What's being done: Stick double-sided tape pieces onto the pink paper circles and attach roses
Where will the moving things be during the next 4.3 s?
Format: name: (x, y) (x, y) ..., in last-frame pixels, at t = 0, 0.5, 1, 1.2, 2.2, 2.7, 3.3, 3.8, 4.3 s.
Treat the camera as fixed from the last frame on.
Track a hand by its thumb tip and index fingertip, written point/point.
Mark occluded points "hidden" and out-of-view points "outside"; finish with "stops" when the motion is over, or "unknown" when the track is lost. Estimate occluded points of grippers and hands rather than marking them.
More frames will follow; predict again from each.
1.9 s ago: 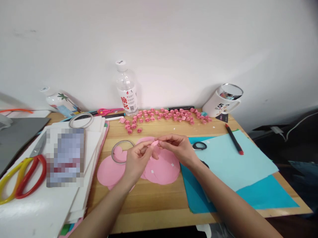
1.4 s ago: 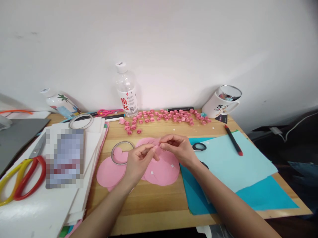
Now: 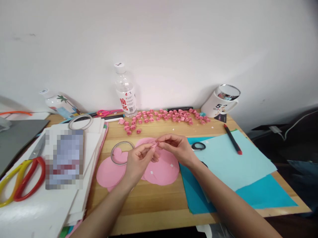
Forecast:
small pink paper rose: (157, 143) (158, 147) (157, 144) (158, 148) (155, 149) (150, 146) (153, 148) stops
left hand: (157, 149)/(158, 146) (158, 150)/(159, 149) (158, 150)/(158, 148) (158, 150)/(161, 149) (156, 149)/(154, 151) (150, 145)/(150, 146) (153, 146)/(152, 143) (154, 147)/(154, 143) (155, 147)/(155, 142)
right hand: (161, 146)/(159, 142) (160, 149)/(164, 145) (161, 147)/(160, 143) (160, 151)/(162, 146) (155, 154)/(155, 150) (156, 153)/(154, 153) (156, 151)/(155, 153) (156, 153)/(156, 155) (156, 153)/(156, 157)

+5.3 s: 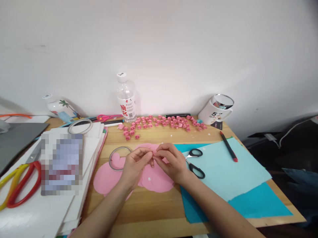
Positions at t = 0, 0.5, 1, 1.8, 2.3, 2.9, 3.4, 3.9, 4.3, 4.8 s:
left hand: (154, 153)/(153, 154) (153, 152)/(152, 154) (153, 152)/(151, 149) (153, 154)/(155, 151) (149, 151)/(149, 147) (151, 153)/(152, 149) (152, 154)/(154, 150) (152, 156)/(151, 146) (152, 157)/(150, 145) (150, 157)/(149, 144)

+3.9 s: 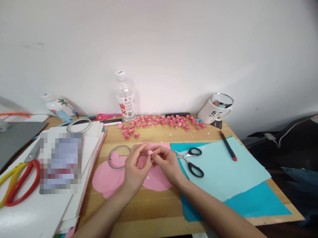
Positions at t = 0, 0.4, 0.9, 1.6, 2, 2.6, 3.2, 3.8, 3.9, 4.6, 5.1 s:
left hand: (151, 155)/(150, 145) (151, 156)/(149, 144) (149, 156)/(148, 143) (150, 156)/(147, 142) (150, 156)/(149, 148) (152, 154)/(151, 150) stops

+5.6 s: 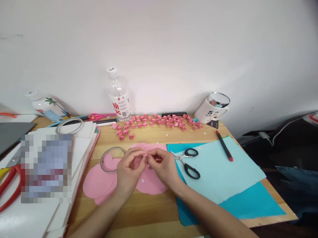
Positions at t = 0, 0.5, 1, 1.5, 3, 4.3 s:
small pink paper rose: (146, 155) (144, 155) (142, 157) (144, 155) (144, 155) (130, 146)
thin double-sided tape roll: (113, 159) (113, 159) (113, 159) (113, 159) (113, 159) (137, 161)
left hand: (146, 158)/(147, 156) (145, 158)/(145, 153) (142, 158)/(145, 156) (144, 158)/(144, 153) (143, 158)/(147, 152) (128, 149)/(131, 142)

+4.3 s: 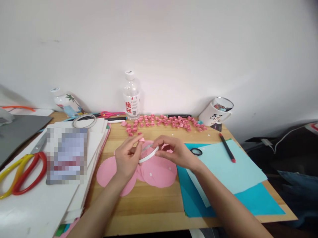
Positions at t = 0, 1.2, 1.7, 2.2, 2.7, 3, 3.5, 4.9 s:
small pink paper rose: (142, 139) (146, 147) (149, 148) (149, 150) (147, 147) (144, 144) (141, 141) (140, 144)
thin double-sided tape roll: (148, 153) (147, 152) (148, 151) (146, 152) (155, 155) (149, 155) (151, 155) (147, 153)
left hand: (140, 142)/(143, 136) (143, 150)/(149, 142) (144, 151)/(151, 145) (145, 153)/(151, 145) (144, 151)/(149, 143) (142, 148)/(145, 141) (142, 144)/(141, 139) (139, 148)/(141, 141)
right hand: (155, 153)/(153, 149) (153, 158)/(158, 149) (154, 159)/(158, 148) (155, 156)/(159, 155) (160, 146)/(156, 143) (155, 151)/(151, 143) (159, 147)/(154, 143) (150, 162)/(149, 164)

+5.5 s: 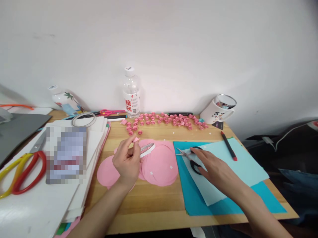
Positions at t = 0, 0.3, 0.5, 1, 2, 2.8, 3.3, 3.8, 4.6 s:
small pink paper rose: (136, 140) (136, 140) (135, 139) (134, 139) (139, 142) (154, 147) (155, 147) (156, 149) (157, 150)
thin double-sided tape roll: (146, 150) (146, 150) (145, 150) (145, 151) (147, 155) (148, 160) stops
black-handled scissors: (190, 157) (190, 157) (196, 154) (164, 168) (163, 164) (189, 159) (186, 155) stops
small white tape piece: hidden hidden hidden hidden (156, 150) (183, 151) hidden hidden hidden
left hand: (135, 143)/(135, 136) (136, 143)/(137, 136) (135, 142)/(135, 136) (135, 141)/(134, 135) (138, 145)/(139, 139) (154, 149)/(157, 144) (154, 149)/(158, 145) (155, 150)/(159, 148) (156, 150)/(159, 149)
right hand: (203, 164)/(191, 149) (203, 160)/(191, 149) (203, 160)/(194, 148) (159, 173)/(160, 157) (161, 165)/(165, 160) (189, 149)/(186, 151) (181, 147)/(182, 153) stops

